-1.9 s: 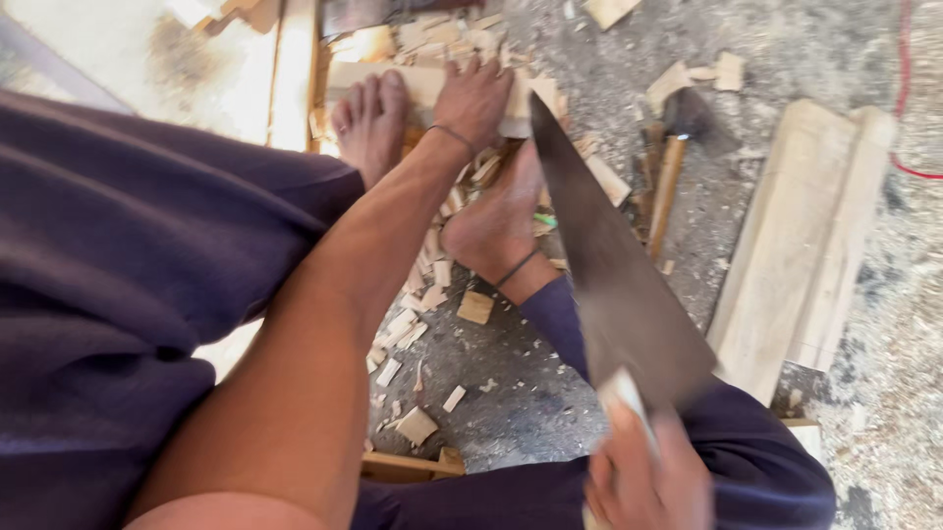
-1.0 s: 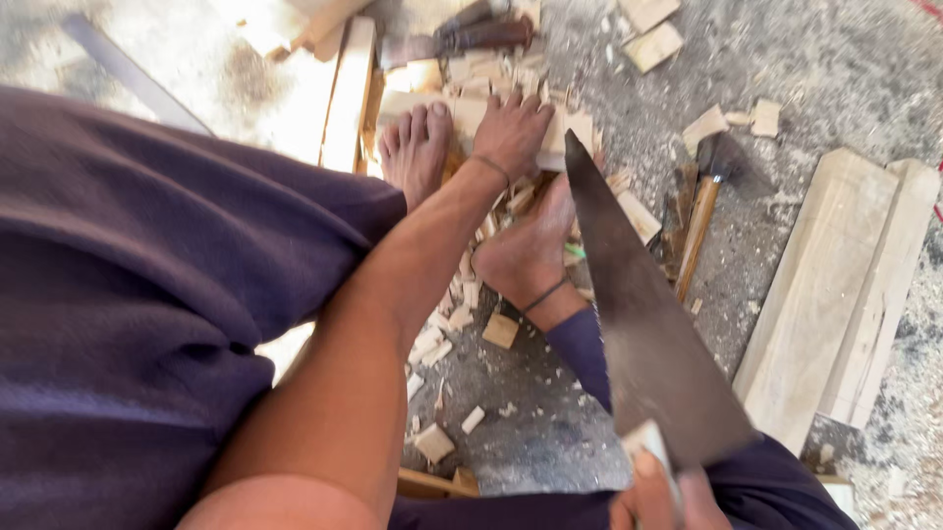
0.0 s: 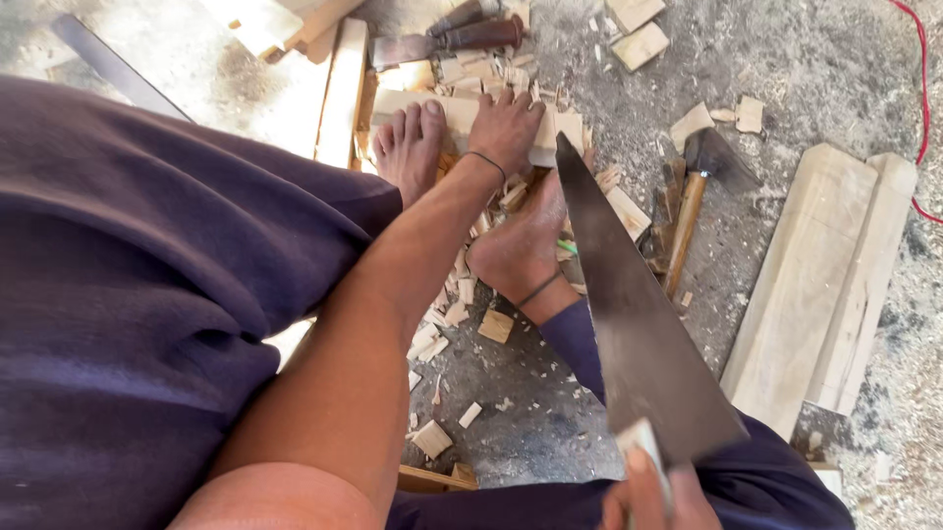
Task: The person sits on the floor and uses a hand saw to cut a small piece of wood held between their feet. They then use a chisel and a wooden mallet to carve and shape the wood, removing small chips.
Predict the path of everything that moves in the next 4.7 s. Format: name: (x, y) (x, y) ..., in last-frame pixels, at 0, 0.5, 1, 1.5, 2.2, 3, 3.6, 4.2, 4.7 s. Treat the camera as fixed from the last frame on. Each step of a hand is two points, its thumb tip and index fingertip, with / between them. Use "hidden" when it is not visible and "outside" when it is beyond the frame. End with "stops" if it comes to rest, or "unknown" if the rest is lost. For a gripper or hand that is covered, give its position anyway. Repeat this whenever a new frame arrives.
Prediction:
hand saw with white handle: (644, 336) (726, 367) (701, 344) (667, 308) (620, 253) (618, 238) (604, 205) stops
left hand: (522, 169)/(535, 110) (523, 170)/(536, 99) (528, 122)/(550, 94) (520, 158)/(543, 119) (522, 179)/(546, 111) (533, 175)/(551, 106) (530, 168)/(550, 102) stops
right hand: (635, 422)/(627, 435) (714, 473)/(721, 480) (708, 474)/(724, 450) (661, 450)/(678, 406) (612, 340)/(589, 344) (607, 314)/(594, 339) (594, 284)/(581, 295) (590, 285)/(577, 294) (586, 275)/(574, 290)

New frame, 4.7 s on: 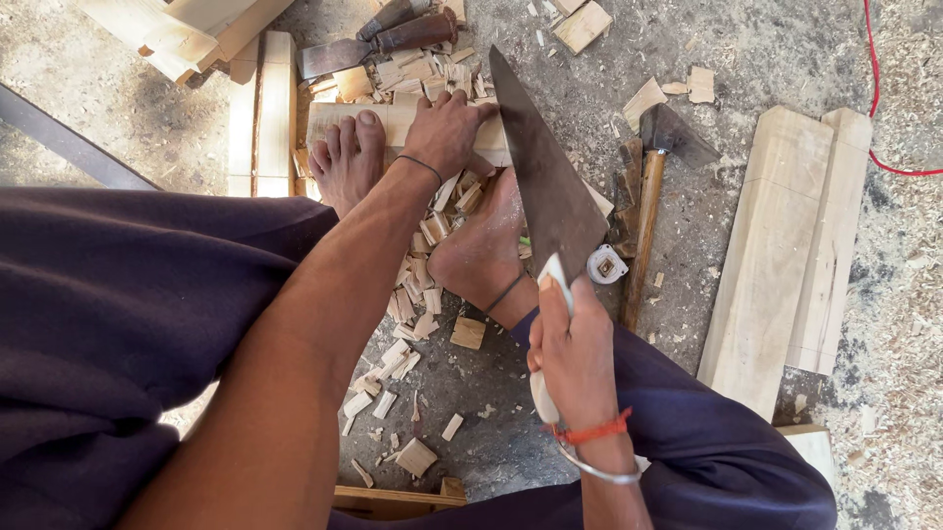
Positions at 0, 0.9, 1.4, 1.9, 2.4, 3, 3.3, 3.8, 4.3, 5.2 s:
hand saw with white handle: (554, 209) (553, 210) (560, 224) (571, 249) (573, 260) (551, 202) (588, 313) (585, 320) (582, 288) (579, 292)
right hand: (547, 291)/(538, 307) (542, 277)/(537, 293) (547, 292)/(546, 319) (557, 325)/(562, 357) (563, 349)/(552, 349) (539, 276)/(534, 295) (575, 424)/(572, 403) (573, 426)/(574, 411) (580, 383)/(571, 392) (567, 375)/(554, 370)

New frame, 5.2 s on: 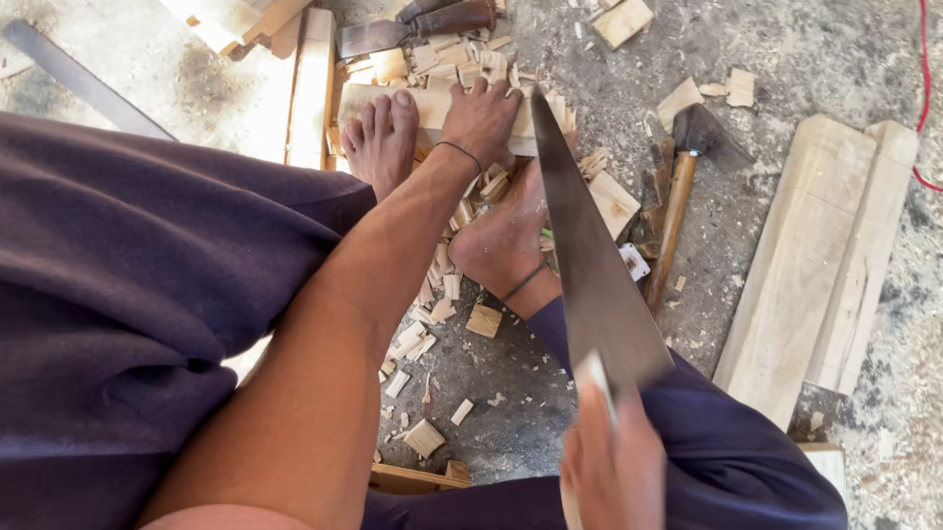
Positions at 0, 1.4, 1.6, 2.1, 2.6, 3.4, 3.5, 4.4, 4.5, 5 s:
hand saw with white handle: (600, 286) (576, 192) (604, 288) (597, 263) (592, 255) (601, 253) (572, 185) (582, 220) (619, 299) (614, 280)
right hand: (580, 366)/(567, 361) (561, 243)/(556, 269) (583, 357)/(573, 349) (587, 357)/(578, 349) (583, 341)/(582, 341) (593, 328)/(582, 338) (566, 252)/(563, 277) (585, 307)/(580, 284) (627, 392)/(606, 378) (615, 389)/(606, 390)

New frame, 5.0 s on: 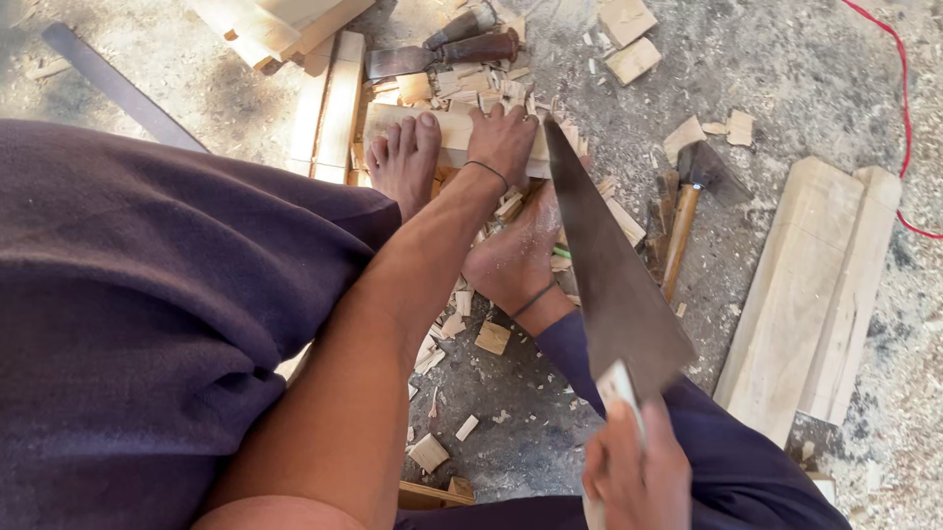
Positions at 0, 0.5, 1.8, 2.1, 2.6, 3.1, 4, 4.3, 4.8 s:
hand saw with white handle: (620, 299) (621, 305) (597, 275) (681, 365) (719, 345) (687, 313) (662, 305) (641, 286) (628, 289)
short pale wooden block: (469, 141) (468, 142) (465, 140) (466, 141) (468, 103) (456, 92) (463, 120) (487, 146) (497, 145)
left hand: (516, 189)/(526, 129) (517, 189)/(525, 131) (517, 193)/(522, 136) (518, 195)/(524, 134) (528, 137)/(531, 47) (455, 54)/(384, 38) (481, 163)/(512, 108) (521, 188)/(536, 106) (529, 192)/(534, 135)
right hand: (619, 405)/(609, 406) (640, 395)/(607, 376) (591, 371)/(584, 366) (645, 428)/(630, 420) (657, 401)/(647, 386) (676, 423)/(669, 398) (652, 429)/(650, 399) (635, 398)/(621, 375) (624, 392)/(619, 361)

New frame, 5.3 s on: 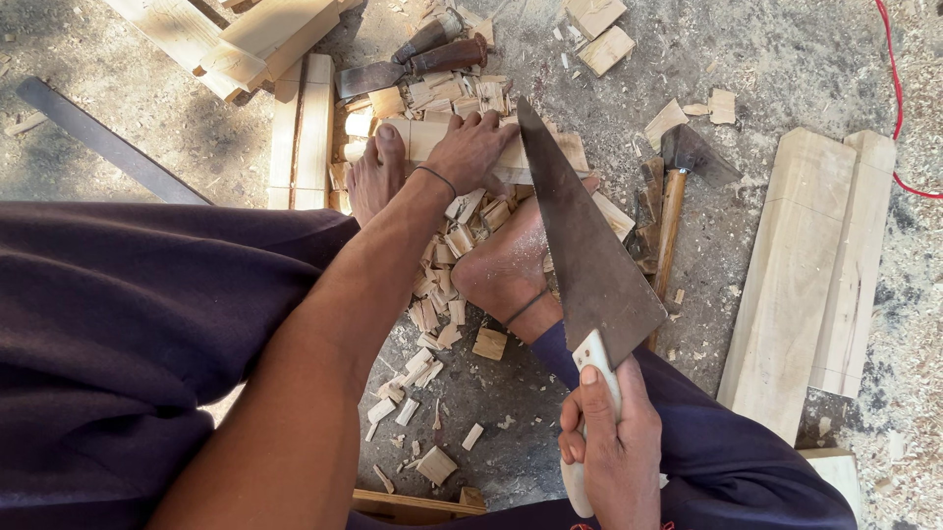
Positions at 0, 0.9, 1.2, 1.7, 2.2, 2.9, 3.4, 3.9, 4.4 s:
hand saw with white handle: (589, 271) (583, 232) (598, 254) (600, 248) (605, 264) (578, 202) (570, 197) (578, 195) (583, 200)
left hand: (501, 201)/(515, 127) (509, 195)/(516, 131) (512, 196)/(520, 132) (514, 194)/(522, 133) stops
right hand: (590, 369)/(574, 365) (583, 308)/(576, 334) (600, 338)/(582, 344) (601, 330)/(585, 344) (601, 350)/(588, 354) (575, 268)/(566, 286) (568, 266)/(558, 282) (571, 263)/(560, 279) (574, 261)/(576, 288)

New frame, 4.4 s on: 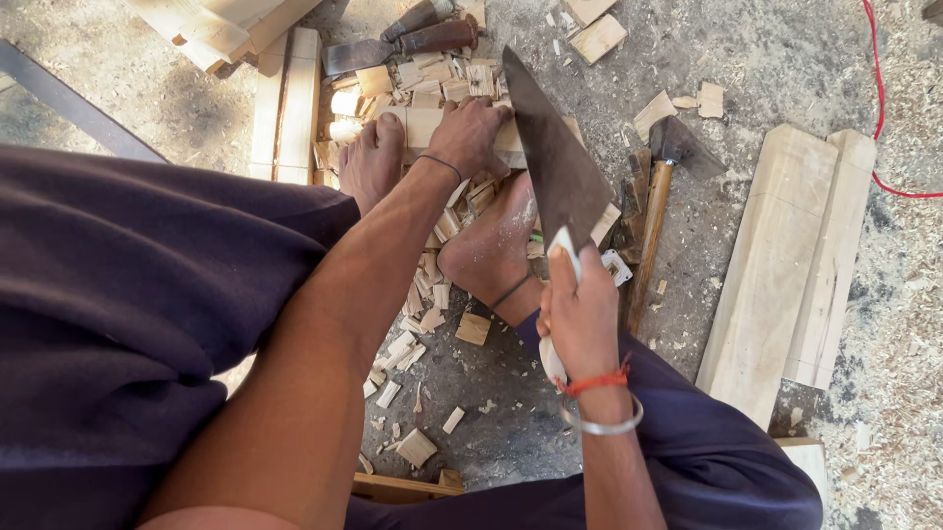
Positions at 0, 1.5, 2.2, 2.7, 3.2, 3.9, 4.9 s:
hand saw with white handle: (564, 191) (570, 233) (560, 212) (560, 205) (561, 199) (602, 302) (577, 262)
right hand: (554, 251)/(555, 279) (559, 309)/(550, 305) (551, 282)/(546, 300) (544, 262)/(538, 278) (550, 273)/(545, 294) (610, 403)/(600, 389) (567, 344)/(560, 342)

